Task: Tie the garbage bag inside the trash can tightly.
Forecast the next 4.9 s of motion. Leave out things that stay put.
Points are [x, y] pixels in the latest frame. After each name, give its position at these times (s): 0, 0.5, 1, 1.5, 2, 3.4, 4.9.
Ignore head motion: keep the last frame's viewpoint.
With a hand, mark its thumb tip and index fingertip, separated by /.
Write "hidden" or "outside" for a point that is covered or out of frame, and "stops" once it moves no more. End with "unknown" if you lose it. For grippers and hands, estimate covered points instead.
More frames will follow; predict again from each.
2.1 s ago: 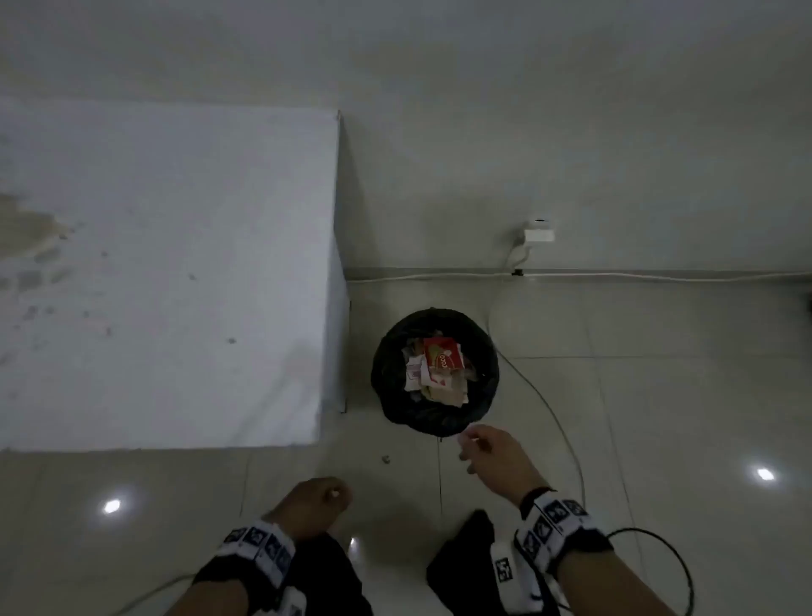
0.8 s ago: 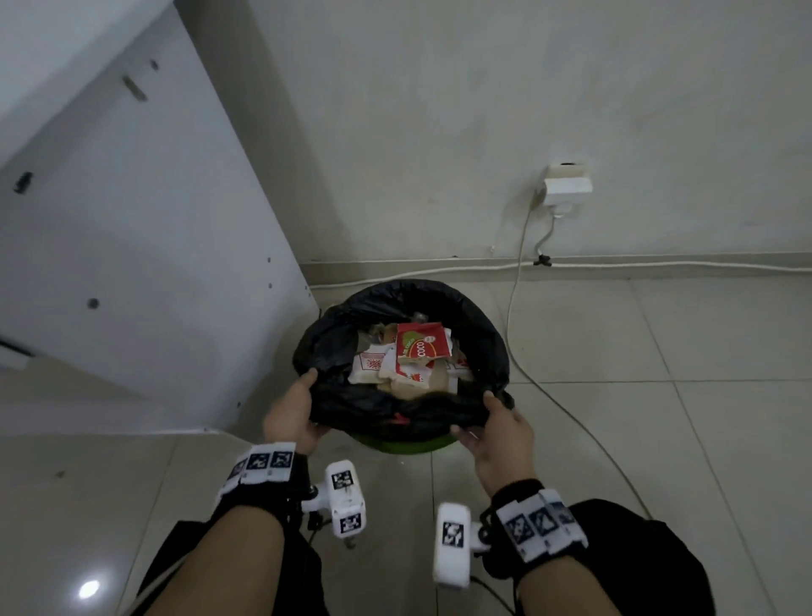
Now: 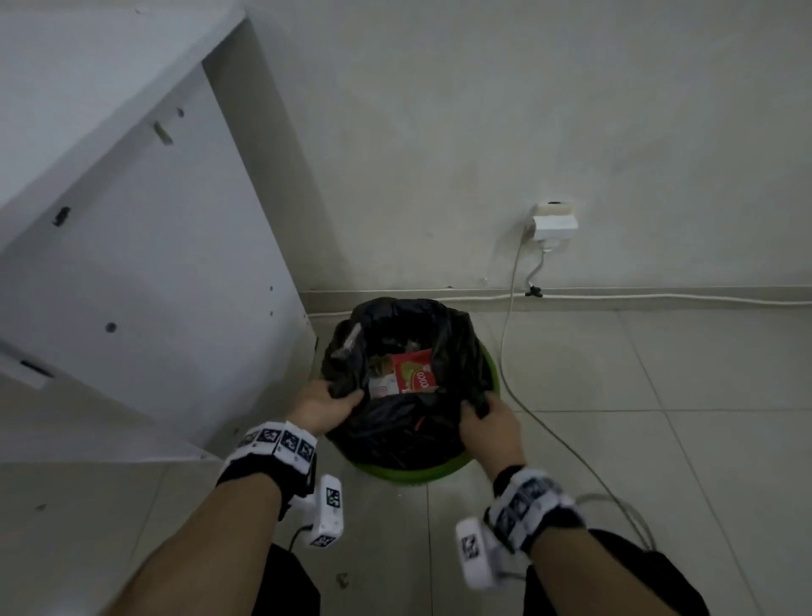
filled black garbage bag with red drawstring: [406, 381] [426, 415] [417, 388] [425, 401] [429, 355] [436, 345] [429, 395]
left hand: [364, 389]/[351, 400] [378, 377]/[349, 371] [326, 364]/[323, 377] [333, 348]/[337, 349] [338, 274]/[341, 253] [342, 93]/[350, 134] [400, 218]/[389, 196]
right hand: [467, 403]/[466, 400] [455, 396]/[516, 381] [502, 332]/[506, 329] [507, 368]/[518, 373] [528, 293]/[531, 290] [550, 27]/[541, 42] [435, 236]/[427, 232]

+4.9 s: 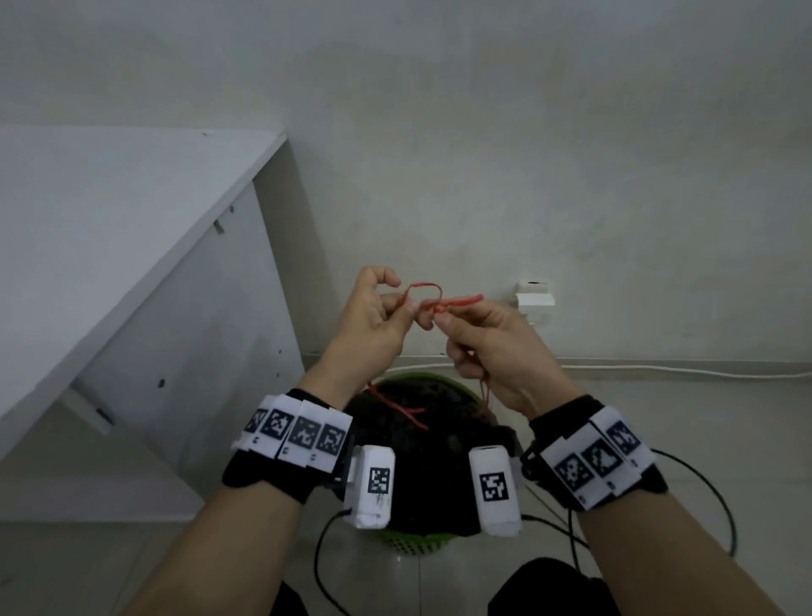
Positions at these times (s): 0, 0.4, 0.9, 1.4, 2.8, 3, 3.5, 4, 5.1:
filled black garbage bag with red drawstring: [429, 451] [421, 442] [424, 443] [427, 411] [417, 456] [420, 454] [422, 462] [416, 466] [409, 482]
left hand: [408, 302]/[400, 286] [413, 329]/[423, 331] [447, 321]/[458, 324] [300, 278]/[313, 283] [415, 432]/[425, 374] [404, 417]/[407, 411] [415, 431]/[416, 400] [412, 453]/[409, 404] [392, 434]/[359, 461]
right hand: [436, 317]/[430, 314] [471, 307]/[471, 309] [439, 339]/[430, 341] [594, 337]/[588, 332] [439, 393]/[431, 405] [440, 370]/[438, 376] [428, 396]/[426, 411] [409, 413]/[404, 414] [424, 437]/[436, 445]

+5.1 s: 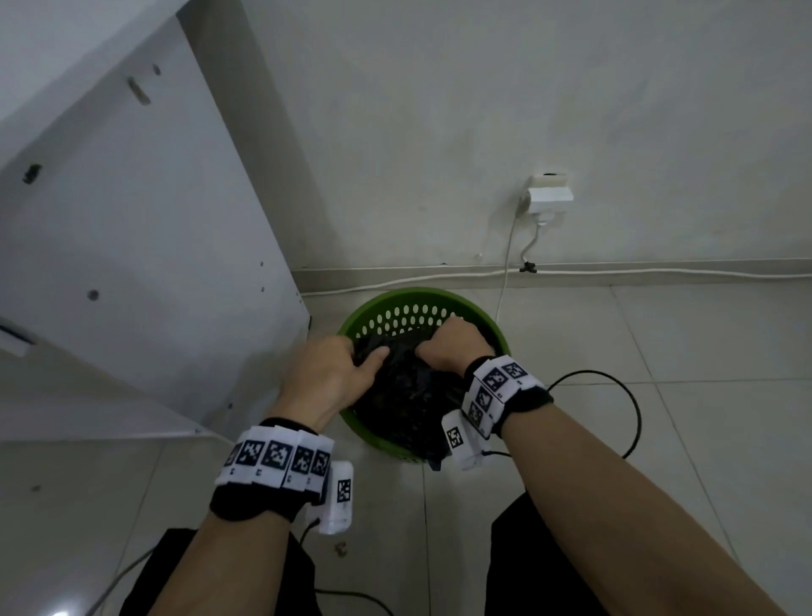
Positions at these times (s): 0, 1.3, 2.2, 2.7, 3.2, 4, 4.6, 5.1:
filled black garbage bag with red drawstring: [406, 394] [425, 392] [421, 394] [419, 392] [415, 398] [422, 390] [430, 384] [407, 383]
left hand: [385, 345]/[350, 375] [403, 355]/[421, 346] [378, 347]/[377, 338] [415, 381]/[410, 372] [415, 366]/[419, 360] [351, 379]/[337, 405] [375, 368]/[380, 358] [355, 408]/[355, 416]
right hand: [422, 348]/[435, 355] [435, 333]/[447, 359] [409, 360]/[404, 356] [429, 342]/[424, 342] [423, 356]/[416, 365] [480, 337]/[473, 328] [370, 426]/[380, 355] [401, 320]/[408, 336]

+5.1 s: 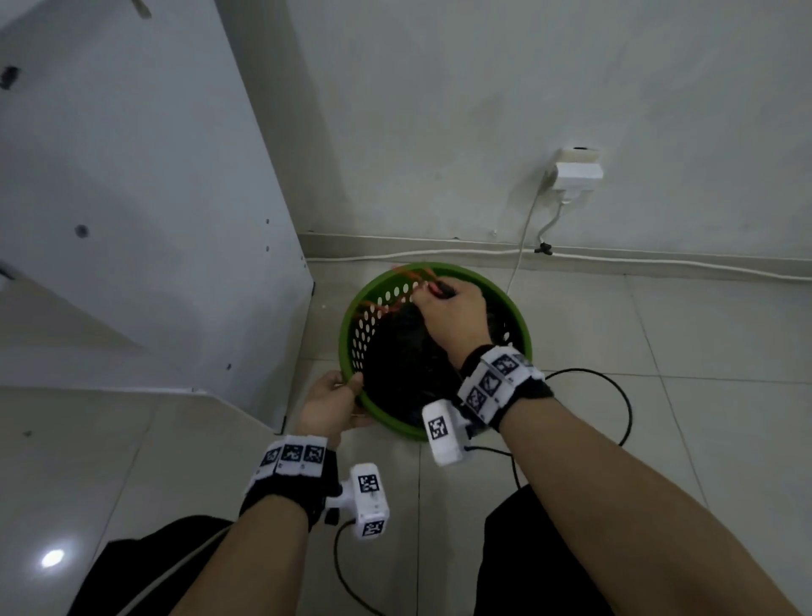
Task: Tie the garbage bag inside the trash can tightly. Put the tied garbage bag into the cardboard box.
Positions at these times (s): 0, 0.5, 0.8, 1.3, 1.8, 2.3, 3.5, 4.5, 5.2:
filled black garbage bag with red drawstring: [416, 356] [472, 257] hidden hidden hidden hidden hidden outside outside
left hand: [359, 377]/[359, 385] [353, 381]/[340, 395] [243, 394]/[266, 412] unknown
right hand: [415, 289]/[421, 307] [498, 79]/[550, 84] unknown

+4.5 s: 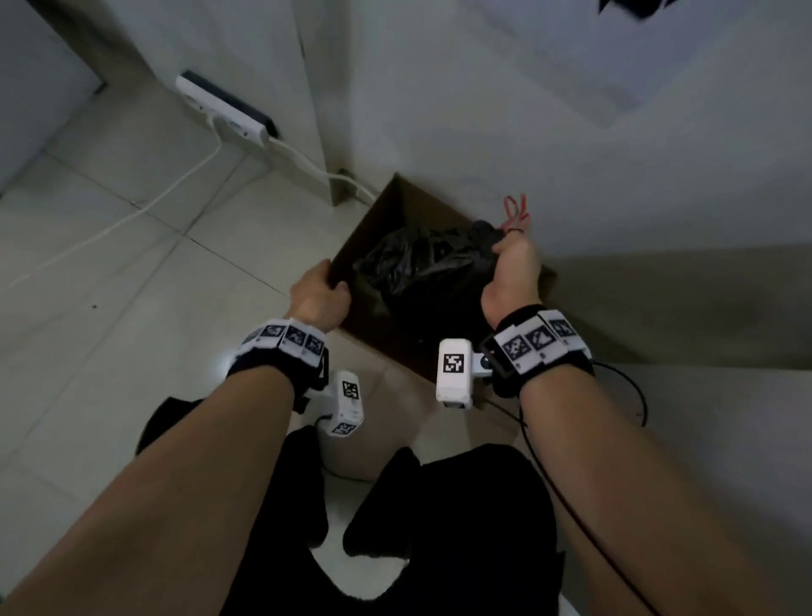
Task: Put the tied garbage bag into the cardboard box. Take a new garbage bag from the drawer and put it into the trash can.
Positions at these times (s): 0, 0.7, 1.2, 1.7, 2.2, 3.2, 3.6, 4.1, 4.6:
filled black garbage bag with red drawstring: [431, 279] [398, 283] [424, 296] [424, 296] [424, 296] hidden hidden hidden hidden
left hand: [344, 283]/[334, 269] [358, 294]/[335, 271] outside/[269, 605] outside outside outside outside outside outside
right hand: [481, 236]/[480, 238] [424, 274]/[431, 285] [449, 450]/[460, 492] outside outside outside outside outside outside

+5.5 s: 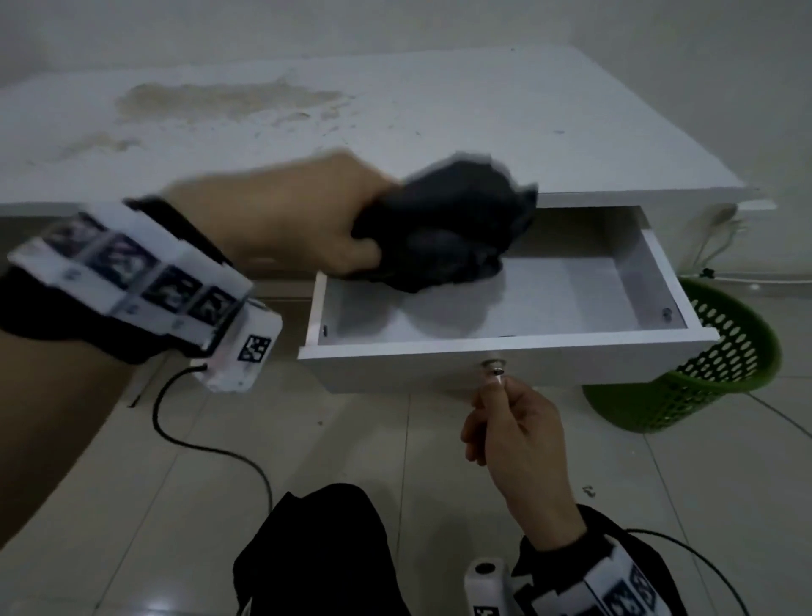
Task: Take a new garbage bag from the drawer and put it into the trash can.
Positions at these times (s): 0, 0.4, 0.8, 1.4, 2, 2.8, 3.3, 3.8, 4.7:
empty crumpled black garbage bag: [444, 226] [385, 123] [373, 145] [370, 143] outside outside outside [708, 276] [745, 221]
white desk drawer: [505, 353] [498, 340] [481, 239] hidden hidden hidden hidden hidden hidden
left hand: [374, 248]/[380, 241] [319, 156]/[347, 150] [312, 189]/[333, 188] [306, 199]/[345, 177] outside outside outside [705, 263]/[695, 264] [754, 221]/[721, 212]
right hand: [491, 378]/[474, 414] [482, 362]/[471, 409] [468, 232]/[451, 266] [497, 313]/[493, 336] unknown

